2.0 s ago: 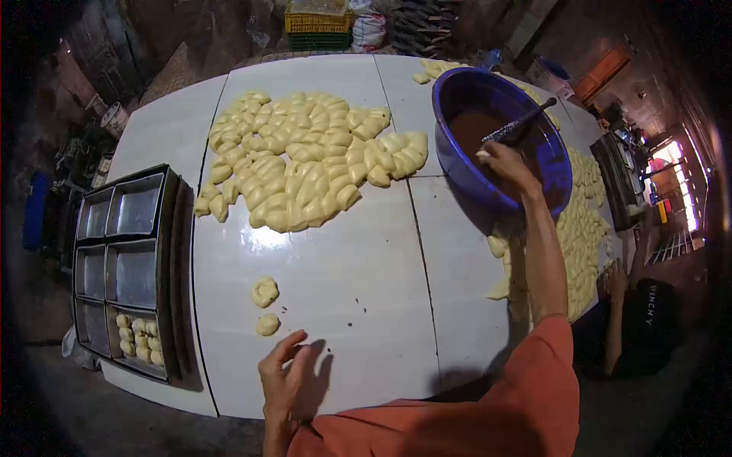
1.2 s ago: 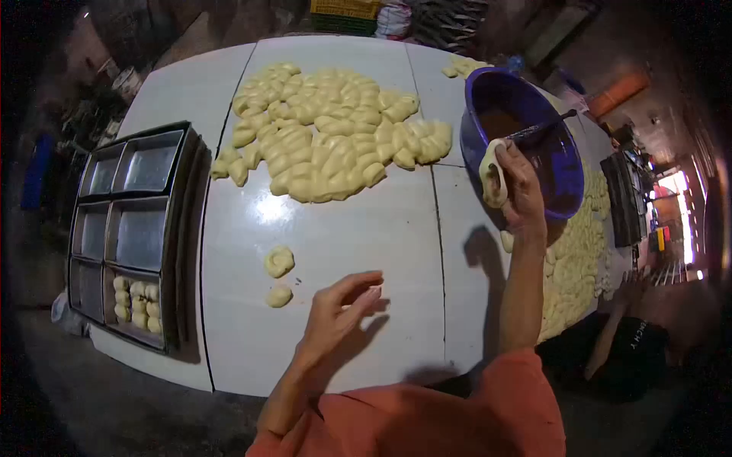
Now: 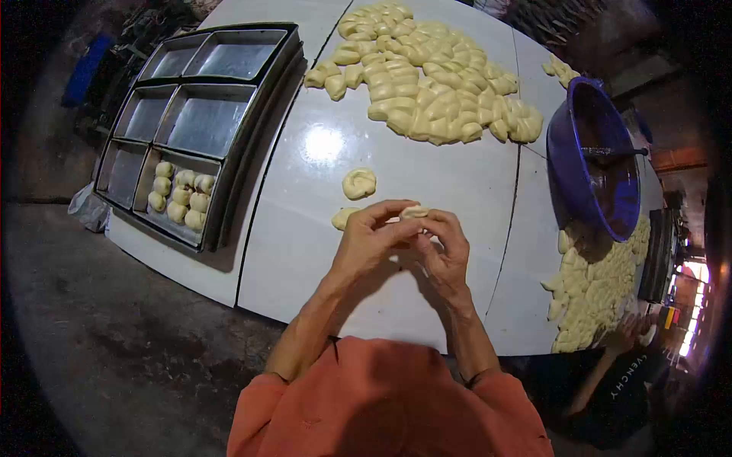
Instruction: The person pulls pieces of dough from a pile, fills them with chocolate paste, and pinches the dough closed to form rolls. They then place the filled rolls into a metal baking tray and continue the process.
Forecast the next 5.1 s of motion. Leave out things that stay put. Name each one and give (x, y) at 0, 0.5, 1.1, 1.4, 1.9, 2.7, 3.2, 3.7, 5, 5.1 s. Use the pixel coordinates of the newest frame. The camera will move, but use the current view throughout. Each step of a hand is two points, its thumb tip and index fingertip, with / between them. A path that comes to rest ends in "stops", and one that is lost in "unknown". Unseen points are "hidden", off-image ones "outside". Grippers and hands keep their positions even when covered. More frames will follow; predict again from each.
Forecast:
small filled dough roll: (414, 215) (405, 233) (412, 256) (413, 256) hidden hidden (402, 255) stops
clump of dough pieces: (520, 120) (520, 120) (520, 120) (520, 120) (523, 123) (516, 125) (522, 206) (299, 242) (271, 254) (271, 254)
left hand: (412, 217)/(417, 208) (414, 232)/(419, 229) (413, 259)/(414, 243) (420, 265)/(420, 238) (461, 220)/(456, 190) (519, 133)/(503, 120) (514, 221)/(514, 201) (278, 272)/(270, 238) (347, 262)/(337, 241) (346, 269)/(338, 251)
right hand: (411, 241)/(416, 219) (413, 223)/(422, 221) (430, 239)/(429, 233) (518, 161)/(523, 158) (525, 109)/(542, 116) (518, 108)/(512, 114) (552, 214)/(529, 189) (324, 257)/(310, 221) (349, 243)/(355, 236) (352, 245)/(354, 227)

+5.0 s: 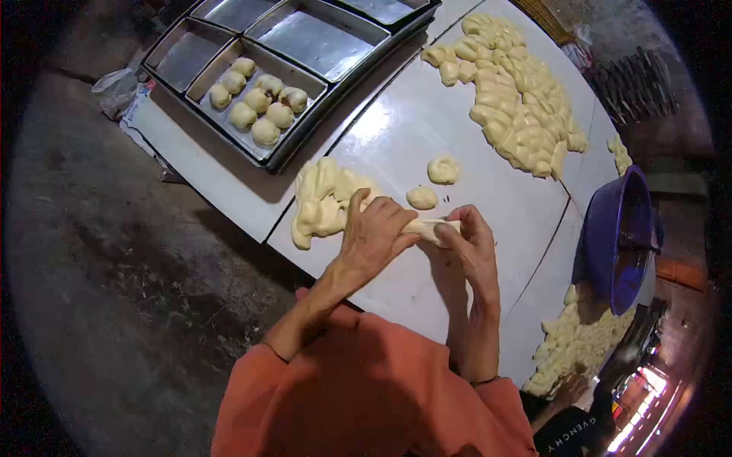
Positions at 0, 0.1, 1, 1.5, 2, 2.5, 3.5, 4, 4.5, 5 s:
small filled dough roll: (438, 232) (436, 237) (513, 241) (516, 279) (473, 245) (516, 252) (601, 248) (623, 247) (518, 223) (485, 220)
small oval dough piece: (422, 198) (422, 198) (422, 198) (422, 198) (422, 198) (422, 198) (427, 198) (414, 184) (401, 170) (401, 170)
left hand: (417, 239)/(414, 216) (413, 246)/(411, 225) (417, 248)/(419, 215) (424, 247)/(425, 231) (460, 253)/(458, 236) (529, 279)/(526, 214) (437, 202)/(441, 186) (475, 200)/(480, 164) (489, 198)/(491, 203) (469, 209)/(474, 213)
right hand: (442, 223)/(444, 218) (442, 226)/(442, 210) (523, 245)/(524, 227) (536, 278)/(524, 254) (477, 246)/(482, 237) (533, 244)/(523, 233) (594, 237)/(590, 229) (638, 237)/(633, 235) (525, 230)/(524, 212) (478, 235)/(496, 202)

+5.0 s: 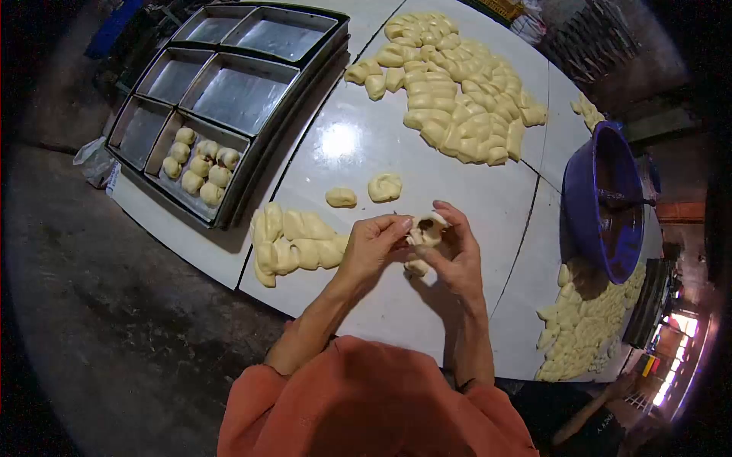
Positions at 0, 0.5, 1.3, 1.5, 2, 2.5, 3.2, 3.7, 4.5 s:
small filled dough roll: (427, 230) (417, 232) (429, 241) (433, 250) (424, 255) hidden hidden hidden hidden
small filled dough roll: hidden hidden hidden hidden hidden (355, 246) (428, 252) (423, 245) (568, 238)
left hand: (407, 223)/(419, 224) (417, 223)/(423, 220) (423, 242)/(429, 227) (429, 242)/(434, 238) (424, 233)/(425, 247) (330, 245)/(321, 219) (335, 253)/(334, 226) (412, 255)/(415, 246) (506, 278)/(496, 226)
right hand: (419, 247)/(435, 209) (422, 228)/(417, 226) (440, 236)/(442, 231) (452, 238)/(444, 239) (429, 262)/(437, 243) (391, 254)/(397, 233) (430, 251)/(430, 228) (422, 251)/(423, 225) (586, 235)/(582, 226)

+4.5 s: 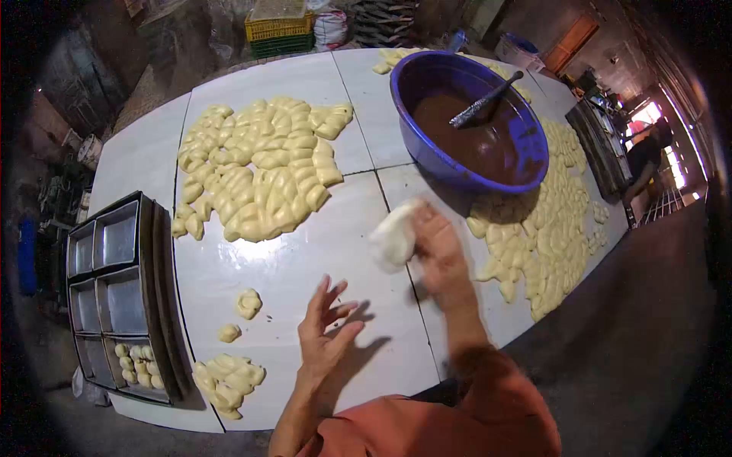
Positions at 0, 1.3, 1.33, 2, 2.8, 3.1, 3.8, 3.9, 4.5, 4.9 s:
small filled dough roll: (314, 342) (314, 342) (314, 342) (314, 342) (314, 342) (314, 342) (284, 360) (258, 370) (115, 313) (115, 316)
small filled dough roll: hidden hidden hidden (282, 341) (282, 341) (282, 341) (269, 359) (243, 369) (108, 307) (113, 304)
small filled dough roll: (395, 238) (324, 274) (320, 276) (295, 304) (298, 314) (306, 305) (276, 337) (249, 347) (108, 295) (111, 292)
left hand: (360, 322)/(328, 279) (300, 282)/(312, 273) (295, 285)/(306, 277) (278, 294)/(288, 288) (292, 314)/(299, 305) (282, 321)/(268, 303) (289, 363)/(273, 343) (262, 375)/(245, 355) (114, 315)/(106, 305) (112, 325)/(98, 309)
right hand: (406, 221)/(401, 212) (329, 274)/(323, 252) (322, 286)/(318, 257) (301, 322)/(294, 304) (294, 309)/(298, 292) (307, 307)/(306, 298) (273, 342)/(276, 339) (244, 357)/(248, 350) (108, 299)/(107, 286) (129, 324)/(124, 310)

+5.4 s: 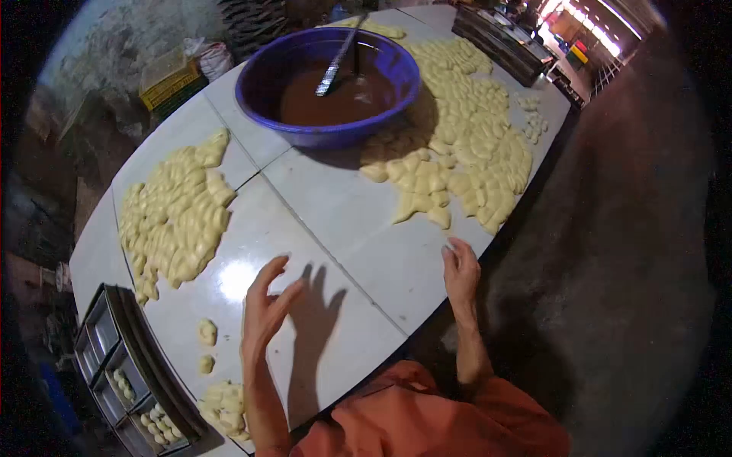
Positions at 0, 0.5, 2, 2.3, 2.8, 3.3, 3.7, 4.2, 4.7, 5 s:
clump of dough pieces: (421, 192) (427, 173) (311, 278) (236, 281) stops
clump of dough pieces: (387, 158) (387, 158) (387, 158) (387, 158) (387, 158) (404, 153) (402, 161) (334, 255) (333, 263) (240, 310)
left hand: (300, 283)/(283, 256) (422, 176)/(405, 158) (296, 265)/(289, 252) (216, 285)/(211, 281) (271, 245)/(247, 233) (398, 159)/(390, 136) (396, 165)/(389, 154) (323, 264)/(302, 247) (312, 265)/(303, 254) (209, 313)/(200, 302)
right hand: (442, 249)/(448, 241) (432, 183)/(446, 169) (321, 286)/(318, 261) (248, 272)/(246, 244) (364, 191)/(368, 184) (421, 147)/(428, 133) (416, 157)/(416, 153) (358, 229)/(363, 212) (333, 268)/(333, 261) (240, 305)/(239, 298)

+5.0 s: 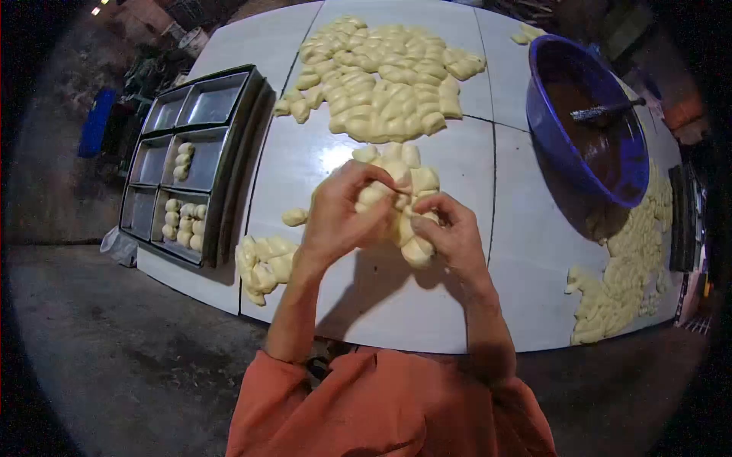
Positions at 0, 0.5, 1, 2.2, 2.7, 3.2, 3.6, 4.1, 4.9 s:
clump of dough pieces: (399, 217) (294, 158) stops
small clump of dough pieces: (603, 224) (603, 224) (600, 223) (374, 262) (364, 260) (339, 241) stops
small pale dough piece: (575, 278) (575, 278) hidden (571, 271) (500, 264) (399, 266) (394, 257) (407, 249) hidden
left hand: (386, 199)/(387, 182) (281, 169)/(266, 155) (266, 190)/(254, 173) (342, 259)/(336, 244) (350, 251)/(350, 242) (385, 281)/(381, 266) (373, 262)/(371, 242) (436, 265)/(401, 208) (431, 278)/(430, 253)
right hand: (416, 220)/(415, 211) (331, 163)/(336, 146) (589, 230)/(600, 230) (569, 266)/(586, 259) (502, 256)/(504, 243) (400, 264)/(397, 246) (394, 264)/(397, 248) (413, 230)/(407, 221) (561, 121)/(561, 118)

